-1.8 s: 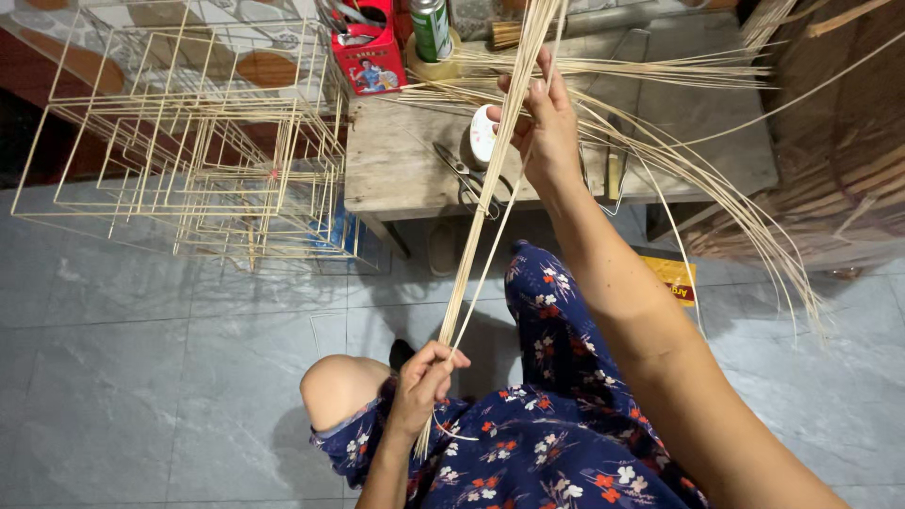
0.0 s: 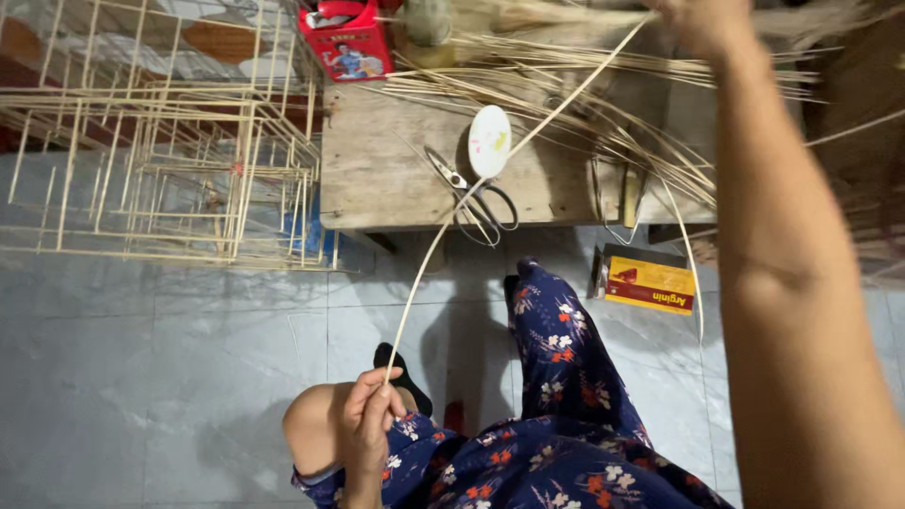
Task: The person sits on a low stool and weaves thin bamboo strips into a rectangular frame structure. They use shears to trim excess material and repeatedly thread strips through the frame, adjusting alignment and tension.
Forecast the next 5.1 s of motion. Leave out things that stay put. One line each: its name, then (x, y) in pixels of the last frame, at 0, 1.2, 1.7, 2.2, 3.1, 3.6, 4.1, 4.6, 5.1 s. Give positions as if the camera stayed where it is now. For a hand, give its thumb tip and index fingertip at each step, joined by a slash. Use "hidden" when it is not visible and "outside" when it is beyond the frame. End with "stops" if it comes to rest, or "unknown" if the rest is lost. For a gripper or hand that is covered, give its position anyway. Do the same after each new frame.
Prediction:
long curved bamboo strip bundle: (636, 136) (636, 136) (677, 161) (717, 194) (544, 299) (511, 371) (500, 373) (498, 438) (512, 454)
single long bamboo strip: (474, 188) (437, 435) (481, 446) (470, 460) (477, 401) (439, 358) (367, 374) (395, 377) (456, 410)
left hand: (384, 388)/(397, 373) (370, 423)/(382, 388) (388, 405)/(399, 375) (398, 397)/(420, 370) (438, 364)/(466, 323) (401, 343)/(398, 296) (355, 359)/(347, 309) (414, 367)/(432, 341) (481, 402)/(491, 362)

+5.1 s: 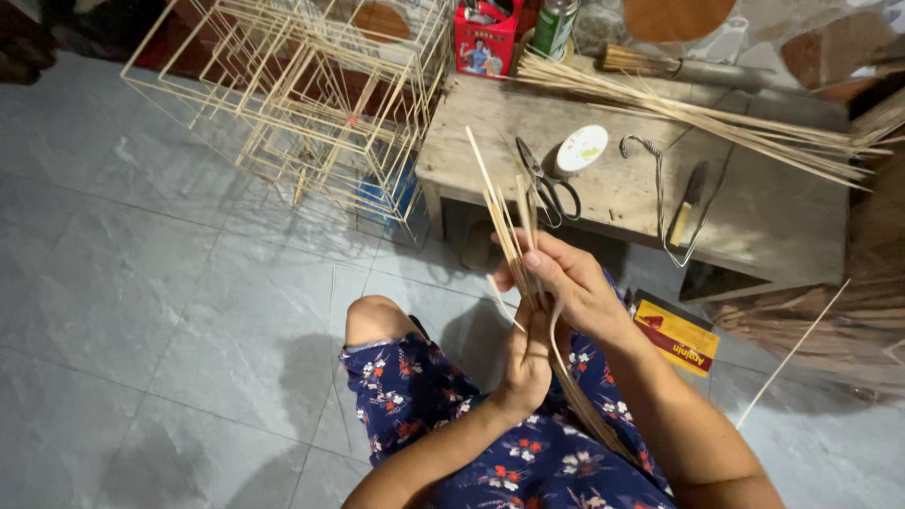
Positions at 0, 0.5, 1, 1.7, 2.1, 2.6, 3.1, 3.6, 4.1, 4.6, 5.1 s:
long curved bamboo strip bundle: (559, 361) (555, 362) (560, 362) (565, 362) (570, 369) (574, 376) (585, 382) (580, 383) (578, 378) (563, 361) (579, 372)
left hand: (540, 316)/(554, 293) (538, 323)/(551, 303) (548, 321)/(570, 315) (562, 331)/(590, 320) (567, 342)/(603, 333) (568, 341)/(606, 335) (560, 340)/(603, 337) (560, 336)/(594, 351) (562, 327)/(595, 339) (535, 306)/(564, 319) (555, 315)/(585, 328)
right hand: (529, 255)/(503, 235) (548, 301)/(554, 244) (539, 267)/(522, 226) (528, 221)/(493, 213) (550, 241)/(501, 228) (592, 210)/(538, 167) (559, 277)/(541, 266) (543, 279)/(529, 261) (527, 244)/(504, 200) (577, 272)/(586, 254) (574, 232)/(586, 213)

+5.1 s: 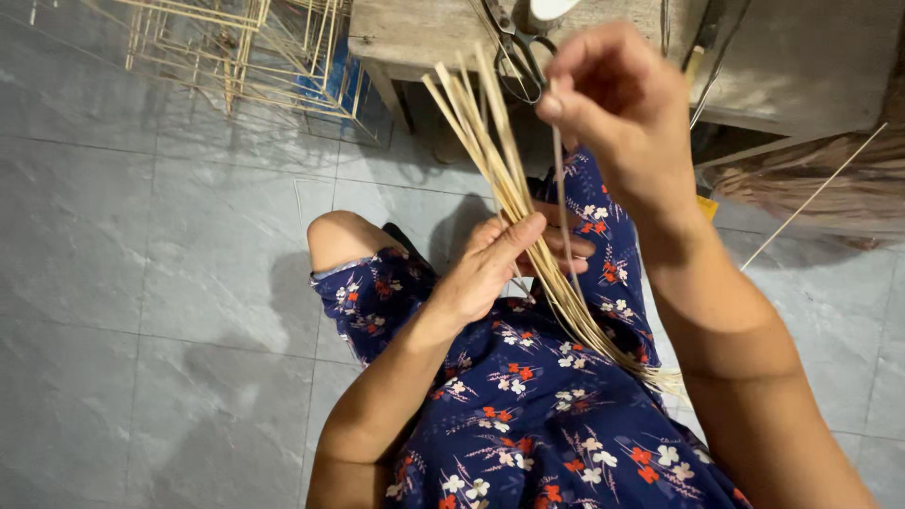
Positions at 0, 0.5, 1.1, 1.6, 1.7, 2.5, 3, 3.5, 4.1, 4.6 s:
long curved bamboo strip bundle: (563, 294) (551, 291) (559, 285) (573, 309) (573, 309) (566, 303) (561, 310) (543, 275) (559, 296) (554, 306)
left hand: (531, 219)/(568, 229) (511, 209)/(546, 220) (519, 213)/(555, 234) (554, 250)/(586, 273) (557, 254)/(586, 282) (546, 236)/(568, 262) (516, 223)/(553, 239) (477, 171)/(500, 159) (527, 216)/(551, 207) (527, 237)/(550, 251)
right hand: (547, 105)/(562, 75) (538, 232)/(543, 206) (547, 225)/(552, 212) (547, 97)/(548, 78) (540, 93)/(541, 72) (574, 137)/(558, 103) (565, 139)/(551, 142) (718, 159)/(723, 147) (569, 180)/(560, 165) (497, 174)/(498, 129)

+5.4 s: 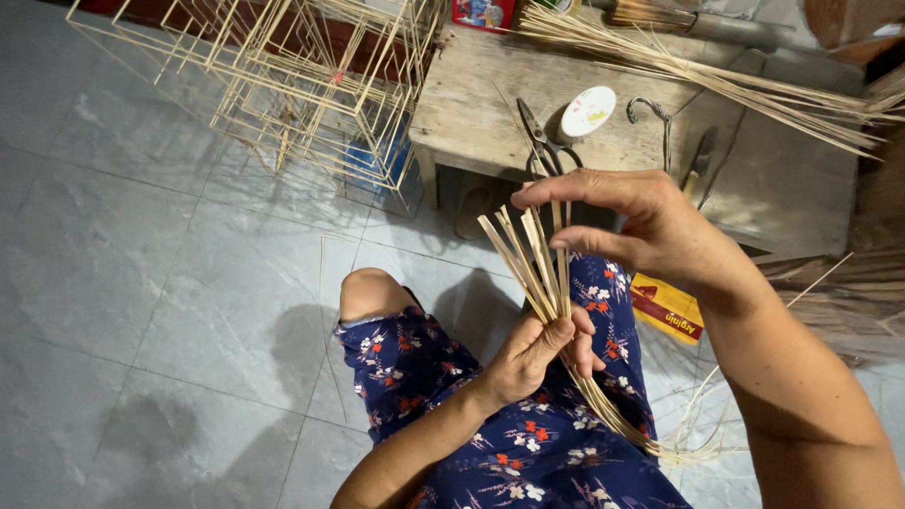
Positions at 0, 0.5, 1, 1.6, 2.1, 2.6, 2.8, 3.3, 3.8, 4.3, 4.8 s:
long curved bamboo strip bundle: (580, 376) (578, 380) (581, 381) (586, 387) (592, 390) (585, 387) (584, 384) (585, 381) (585, 373) stops
left hand: (564, 320)/(590, 330) (564, 318)/(591, 327) (575, 322)/(597, 330) (582, 331)/(603, 341) (581, 330)/(601, 340) (576, 321)/(599, 324) (575, 318)/(600, 321) (573, 313)/(602, 306) (571, 297)/(601, 283) (579, 287)/(605, 267) (573, 287)/(596, 284)
right hand: (555, 247)/(527, 198) (553, 254)/(510, 206) (505, 265)/(457, 229) (502, 272)/(446, 246) (504, 204)/(464, 178) (502, 225)/(494, 212) (501, 228)/(497, 214) (496, 203)/(487, 180) (490, 188)/(484, 177) (500, 183)/(492, 173) (552, 140)/(499, 113)

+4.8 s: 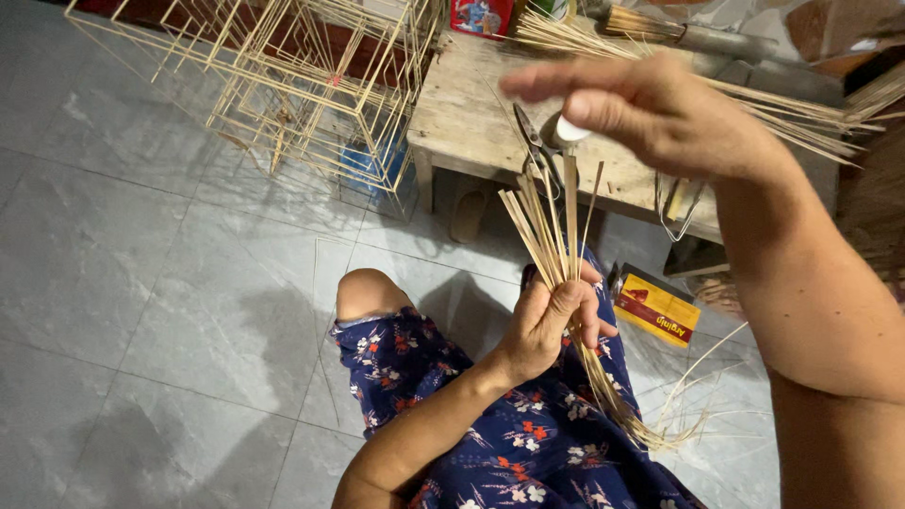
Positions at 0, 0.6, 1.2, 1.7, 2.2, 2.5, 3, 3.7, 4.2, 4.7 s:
long curved bamboo strip bundle: (590, 363) (587, 350) (502, 273) (440, 310) (449, 322) (452, 321) (457, 320) (451, 290) (475, 292) (464, 297)
left hand: (575, 283)/(596, 281) (564, 274)/(584, 275) (351, 212)/(340, 195) (168, 370)/(172, 372) (206, 387)/(207, 387) (196, 395)/(193, 397) (208, 392)/(217, 394) (233, 411)/(235, 400) (222, 406)/(245, 399) (301, 336)/(300, 310)
right hand: (562, 134)/(509, 110) (565, 198)/(554, 144) (508, 289)/(515, 262) (429, 329)/(434, 312) (415, 350)/(428, 335) (423, 350)/(435, 334) (427, 347)/(439, 340) (449, 306)/(448, 297) (455, 307)/(462, 303) (427, 333)/(428, 326)

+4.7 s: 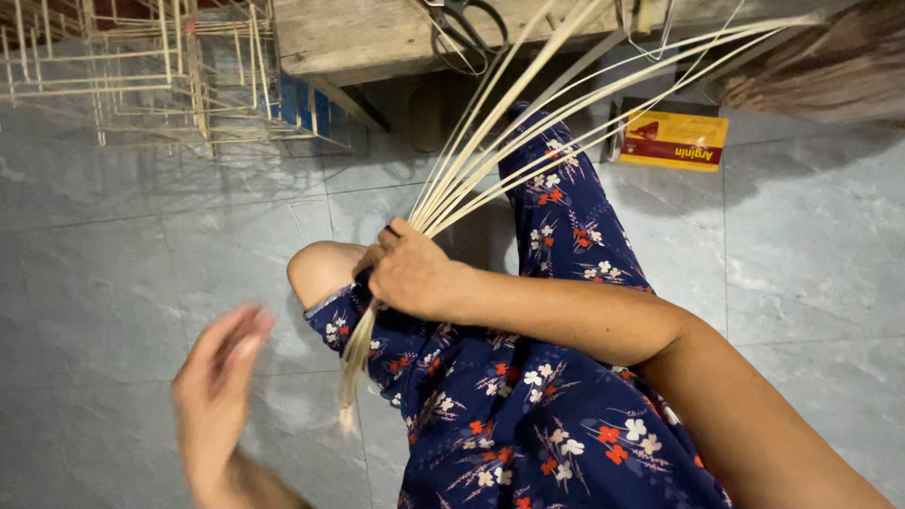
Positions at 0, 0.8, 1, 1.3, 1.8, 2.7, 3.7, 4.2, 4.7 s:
long curved bamboo strip bundle: (420, 230) (445, 223) (448, 218) (449, 209) (456, 187) (442, 164) (332, 161) (325, 161) (262, 203)
short thin bamboo sliver: (446, 28) (446, 28) (446, 28) (446, 28) (446, 28) hidden (435, 26) (468, 18) outside
left hand: (258, 342)/(250, 316) (460, 208)/(481, 226) (456, 208)/(469, 228) (455, 208)/(473, 224) (459, 195)/(469, 208) (442, 189)/(456, 195) (345, 186)/(362, 181) (339, 180)/(354, 179) (282, 211)/(299, 206)
right hand: (393, 284)/(394, 275) (402, 307)/(407, 295) (403, 310)/(409, 297) (403, 310)/(406, 297) (406, 325)/(379, 312) (473, 183)/(465, 156) (462, 75)/(460, 41) (501, 54)/(498, 41) (650, 19)/(657, 9)

